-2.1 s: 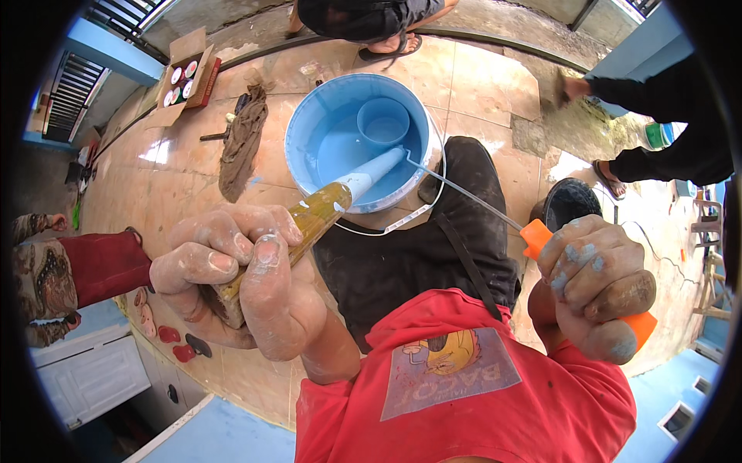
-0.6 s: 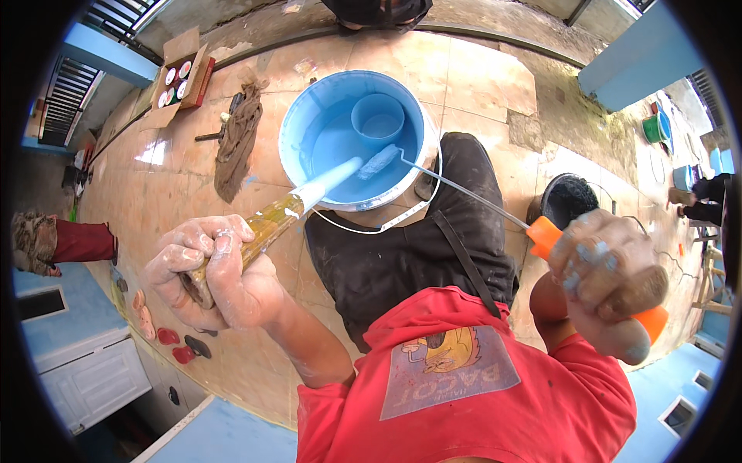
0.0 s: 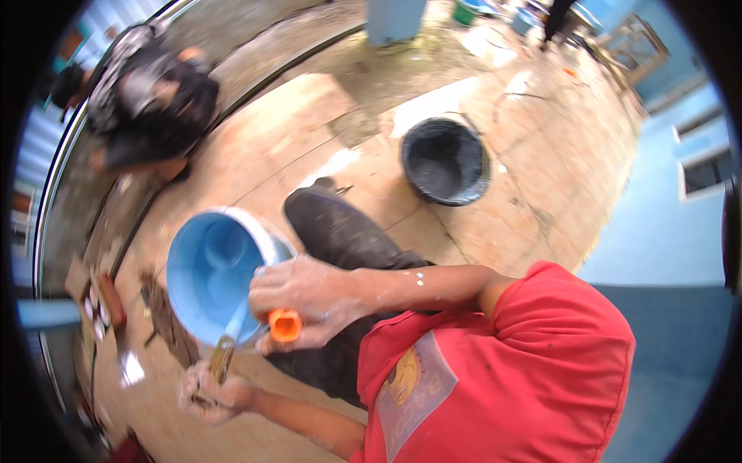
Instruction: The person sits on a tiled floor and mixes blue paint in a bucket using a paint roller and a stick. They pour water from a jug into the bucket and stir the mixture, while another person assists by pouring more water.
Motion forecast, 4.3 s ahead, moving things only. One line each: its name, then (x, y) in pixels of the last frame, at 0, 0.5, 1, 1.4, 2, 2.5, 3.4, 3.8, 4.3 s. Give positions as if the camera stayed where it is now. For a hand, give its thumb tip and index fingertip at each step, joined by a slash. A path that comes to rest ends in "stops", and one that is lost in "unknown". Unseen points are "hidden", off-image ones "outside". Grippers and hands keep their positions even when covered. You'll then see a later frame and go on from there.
paint roller with orange handle: (276, 315) (267, 284) stops
black bucket with yellow handle: (445, 161) (444, 163) (414, 116) (286, 113) (191, 211) (184, 233) (175, 245) (168, 247) (164, 243)
left hand: (193, 374)/(194, 383) (213, 360)/(213, 369) (238, 342)/(234, 351) (237, 327)/(232, 336) stops
right hand: (275, 354)/(278, 317) (460, 190)/(459, 202) (457, 140)/(461, 133) (355, 106)/(352, 88) (245, 187)/(250, 183) (235, 215)/(237, 206) (235, 225)/(242, 222) (242, 237)/(242, 232) (240, 226)/(244, 222)

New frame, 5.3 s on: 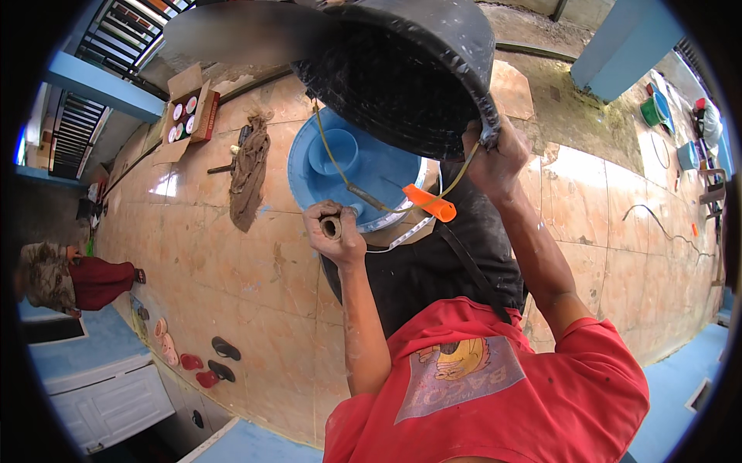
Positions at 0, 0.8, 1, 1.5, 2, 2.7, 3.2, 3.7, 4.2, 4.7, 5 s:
bamboo stirring stick: (333, 226) (335, 221) (335, 217) (335, 176) (323, 206) (343, 217) (327, 187) (323, 187) (338, 181) (328, 187) (329, 201)
paint roller with orange handle: (413, 193) (413, 193) (413, 193) (412, 184) (431, 142) (431, 148) (398, 160) (417, 145) (406, 158) (404, 153) (379, 183)
black bucket with yellow handle: (398, 74) (566, 180) (572, 196) (567, 201) stops
small blue plastic jug: (333, 153) (333, 153) (333, 153) (333, 153) (333, 153) (333, 153) (346, 139) (368, 147) (363, 160) (366, 178) (365, 177)
left hand: (345, 210)/(333, 211) (337, 206)/(329, 214) (341, 199)/(332, 205) (333, 154)/(332, 165) (332, 181)/(331, 196) (352, 193)/(347, 203) (340, 161)/(335, 172) (340, 163)/(335, 180) (349, 162)/(342, 176) (335, 166)/(328, 182) (336, 177)/(328, 190)
right hand: (471, 129)/(480, 128) (569, 204)/(572, 205) (572, 225)/(572, 226) (391, 191)/(404, 181) (398, 138)/(418, 151) (398, 144)/(417, 156) (370, 153)/(389, 160) (384, 144)/(398, 154) (373, 159)/(393, 168) (373, 147)/(386, 158) (349, 181)/(368, 186)

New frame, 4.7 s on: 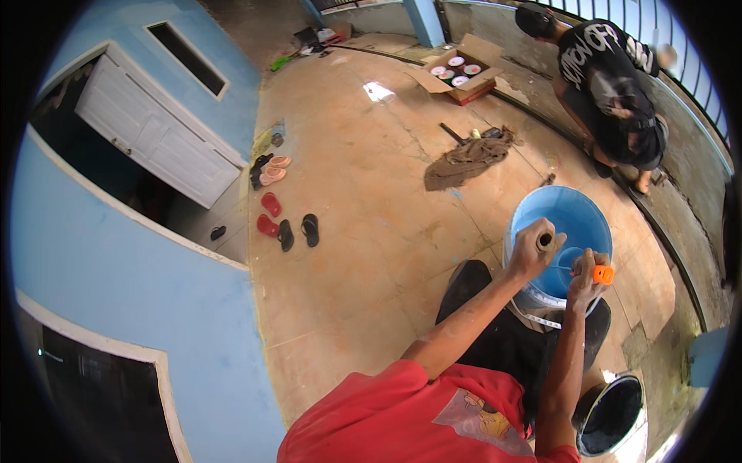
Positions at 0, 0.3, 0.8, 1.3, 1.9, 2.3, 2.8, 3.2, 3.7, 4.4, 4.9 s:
bamboo stirring stick: (545, 241) (534, 248) (526, 250) (536, 251) (515, 237) (515, 237) (516, 243) (513, 240) (516, 244) (511, 240) (512, 240)
paint roller with orange handle: (594, 273) (568, 273) (581, 279) (588, 285) (580, 262) (587, 256) (591, 249) (593, 235) (609, 238) (605, 209) (594, 208)
small blue plastic jug: (570, 263) (571, 262) (572, 261) (584, 257) (565, 258) (560, 281) (551, 279) (559, 277) (557, 275) (562, 272) (579, 258)
left hand: (562, 235)/(548, 238) (553, 240)/(541, 242) (546, 243)/(534, 243) (553, 250)/(546, 242) (521, 216)/(509, 215) (517, 215)/(507, 214) (523, 227)/(511, 226) (528, 228)/(517, 225) stops
right hand: (586, 250)/(585, 264) (559, 252)/(563, 267) (576, 256)/(575, 272) (569, 261)/(570, 277) (583, 249)/(579, 265) (587, 250)/(589, 266) (588, 238)/(586, 253) (595, 229)/(597, 239) (600, 227)/(598, 240) (591, 199)/(594, 212) (585, 189)/(584, 201)

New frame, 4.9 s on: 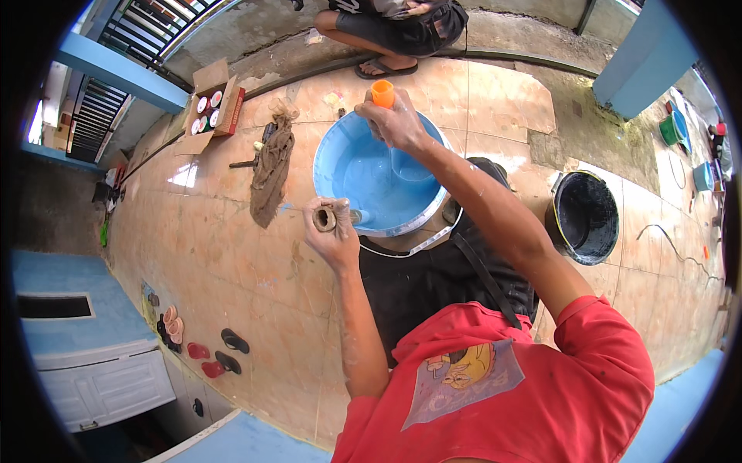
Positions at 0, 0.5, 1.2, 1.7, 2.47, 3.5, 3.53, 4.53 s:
bamboo stirring stick: (334, 218) (317, 220) (331, 211) (338, 218) (328, 208) (360, 212) (358, 214) (315, 217)
paint roller with orange handle: (385, 110) (364, 134) (429, 143) (441, 137) (456, 129) (419, 128) (410, 123) (355, 159)
small blue plastic jug: (413, 162) (412, 148) (359, 165) (377, 173) (388, 204) (416, 195) (414, 196) (425, 163)
left hand: (341, 197)/(332, 205) (305, 205)/(297, 209) (334, 196)/(320, 200) (351, 200)/(336, 202) (334, 194)/(319, 192) (366, 197)/(355, 202) (362, 202)/(351, 205) (300, 206)/(291, 207)
right hand: (357, 107)/(368, 115) (337, 141)/(354, 147) (401, 131)/(416, 146) (411, 128)/(425, 143) (426, 107)/(444, 122) (381, 125)/(389, 134) (382, 123)/(388, 132) (348, 164)/(358, 162)

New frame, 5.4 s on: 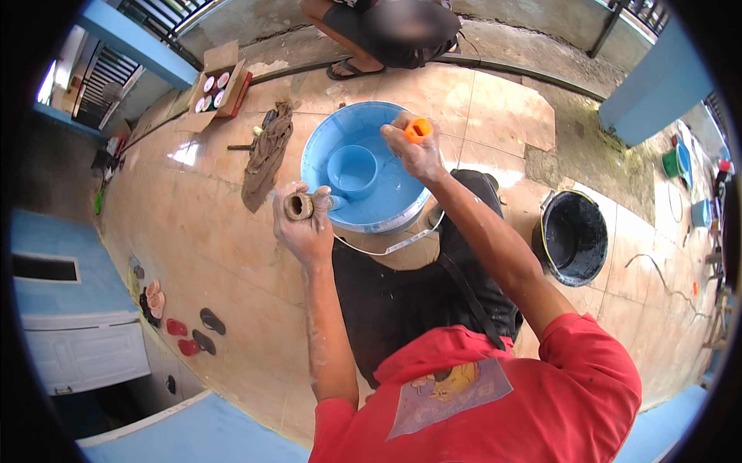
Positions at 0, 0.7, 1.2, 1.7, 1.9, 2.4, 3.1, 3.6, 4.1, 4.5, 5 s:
bamboo stirring stick: (313, 205) (294, 203) (313, 213) (324, 218) (322, 227) (311, 225) (342, 231) (342, 194) (347, 169) (346, 179) (356, 176)
paint roller with orange handle: (414, 137) (499, 149) (523, 217) (511, 235) (479, 226) (388, 226) (420, 192) (386, 146) (377, 147) stops
small blue plastic jug: (352, 169) (367, 210) (367, 210) (347, 210) (348, 204) (355, 167) (358, 158) (361, 145) (367, 152) stops
left hand: (323, 186)/(301, 190) (300, 176)/(296, 186) (320, 193)/(305, 200) (324, 205)/(306, 205) (322, 210)/(301, 206) (325, 212)/(309, 207) (367, 221)/(341, 206) (372, 192)/(349, 186) (352, 145)/(323, 144) (365, 155)/(338, 160) (365, 155)/(339, 161)
right hand: (383, 128)/(393, 139) (685, 267)/(636, 245) (642, 422)/(627, 392) (620, 436)/(604, 408) (603, 411)/(589, 382) (402, 182)/(417, 185) (390, 117)/(411, 140) (354, 149)/(369, 154) (323, 92)/(333, 99) (338, 122)/(351, 129) (334, 134)/(342, 138)

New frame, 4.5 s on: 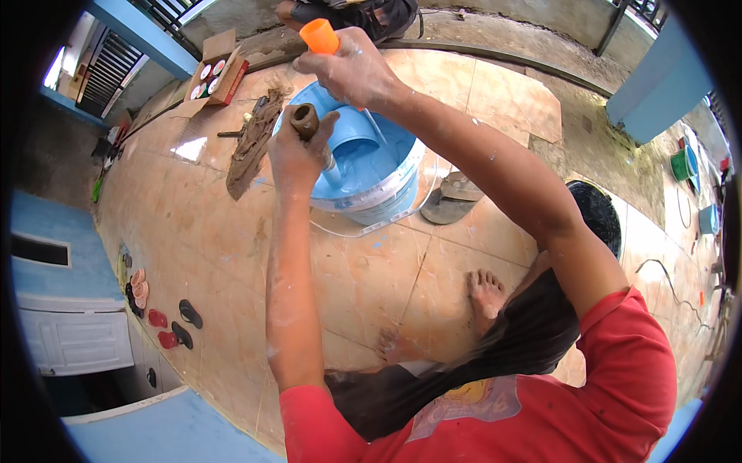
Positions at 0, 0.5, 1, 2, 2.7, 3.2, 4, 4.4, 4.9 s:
bamboo stirring stick: (317, 141) (328, 139) (323, 140) (280, 97) (314, 146) (279, 117) (308, 153) (291, 139) (297, 135)
paint roller with orange handle: (354, 93) (346, 93) (360, 102) (360, 75) (382, 80) (377, 88) (385, 92) (378, 61) (347, 77)
left hand: (338, 113)/(310, 121) (339, 113)/(310, 122) (322, 104)/(304, 113) (253, 54)/(241, 61) (329, 109)/(302, 115) (259, 61)/(245, 74) (315, 110)/(293, 117) (268, 86)/(258, 97) (312, 105)/(287, 113)
right hand: (303, 66)/(319, 77) (295, 77)/(308, 85) (310, 26)/(318, 44) outside (329, 21)/(339, 34) unknown

